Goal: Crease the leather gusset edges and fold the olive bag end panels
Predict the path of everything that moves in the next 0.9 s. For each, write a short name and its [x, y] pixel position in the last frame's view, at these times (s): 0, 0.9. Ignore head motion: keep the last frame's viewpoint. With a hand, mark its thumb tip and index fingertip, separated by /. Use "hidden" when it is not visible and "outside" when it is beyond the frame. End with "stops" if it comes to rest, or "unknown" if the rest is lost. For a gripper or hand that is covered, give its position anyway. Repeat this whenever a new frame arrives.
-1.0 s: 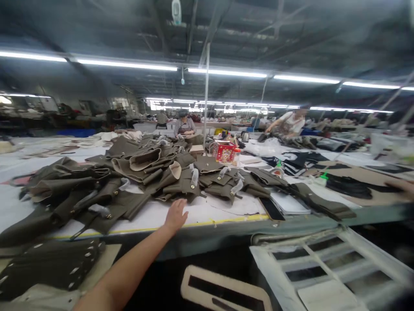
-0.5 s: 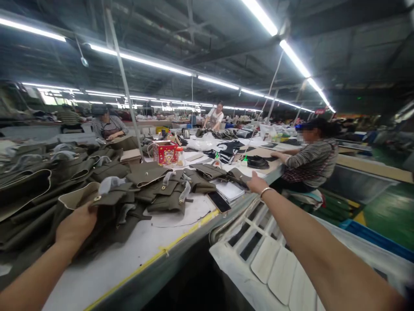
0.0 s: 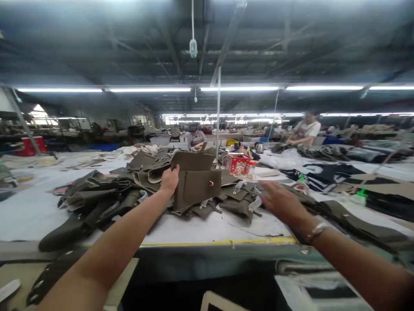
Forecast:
olive leather bag body with gold clasp: [196, 181] outside
left hand: [180, 164]/[183, 170] [355, 271]/[338, 236]
right hand: [263, 195]/[259, 184] [292, 238]/[291, 244]

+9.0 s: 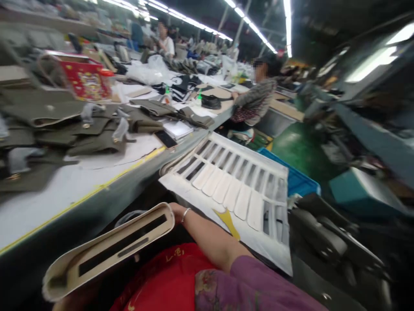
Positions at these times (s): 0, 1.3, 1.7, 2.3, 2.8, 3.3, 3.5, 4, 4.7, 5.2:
olive leather bag body with gold clasp: hidden hidden hidden [139, 246] [139, 246] [139, 246] [139, 246] [132, 252] [140, 244] [140, 249]
cream gusset strip with olive panel: [256, 212] hidden hidden [230, 196] [117, 203] [91, 204] [104, 215] [102, 245] [113, 246] [108, 250]

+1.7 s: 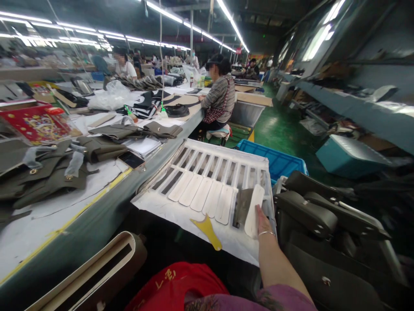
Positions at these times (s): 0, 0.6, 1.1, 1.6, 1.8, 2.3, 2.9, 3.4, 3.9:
olive leather bag body with gold clasp: hidden [91, 293] [91, 293] [91, 293] [91, 293] [82, 304] [102, 287] [101, 294] [101, 288]
cream gusset strip with olive panel: hidden [135, 215] outside outside [2, 280] outside [44, 308] outside [48, 302]

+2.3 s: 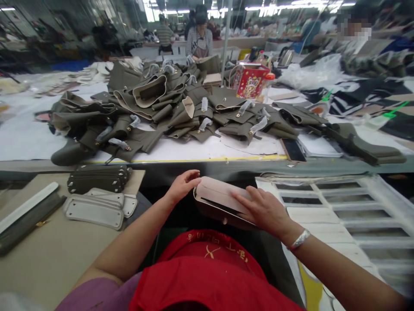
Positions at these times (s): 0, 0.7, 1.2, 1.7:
left hand: [200, 180]/[200, 172] [207, 191]/[207, 176] [202, 209]/[201, 210] [223, 221]/[238, 206]
right hand: [243, 211]/[234, 193] [242, 217]/[228, 198] [240, 218]/[227, 198] [240, 222]/[236, 204]

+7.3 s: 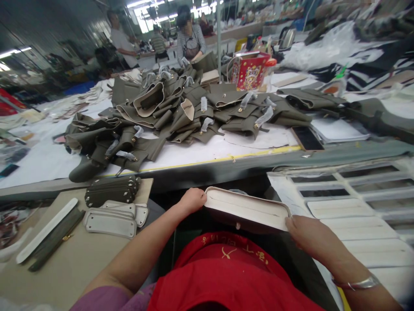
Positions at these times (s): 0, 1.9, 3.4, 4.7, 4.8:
olive leather bag body with gold clasp: [242, 220] [247, 220] [239, 216] stops
cream gusset strip with olive panel: [246, 209] [247, 210] [238, 206] stops
left hand: [205, 196]/[205, 205] [217, 196]/[207, 198] [275, 242]/[281, 225] [276, 239]/[275, 225] [276, 239]/[274, 225]

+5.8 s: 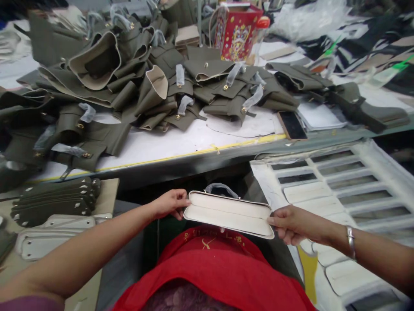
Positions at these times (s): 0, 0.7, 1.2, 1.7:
cream gusset strip with olive panel: [228, 214] [235, 220] [236, 219] [239, 218]
left hand: [195, 201]/[184, 202] [240, 205]/[250, 199] [241, 209]/[248, 209] [239, 210]/[244, 207]
right hand: [264, 220]/[278, 229] [267, 212]/[260, 204] [267, 215]/[257, 210] [258, 206]/[262, 206]

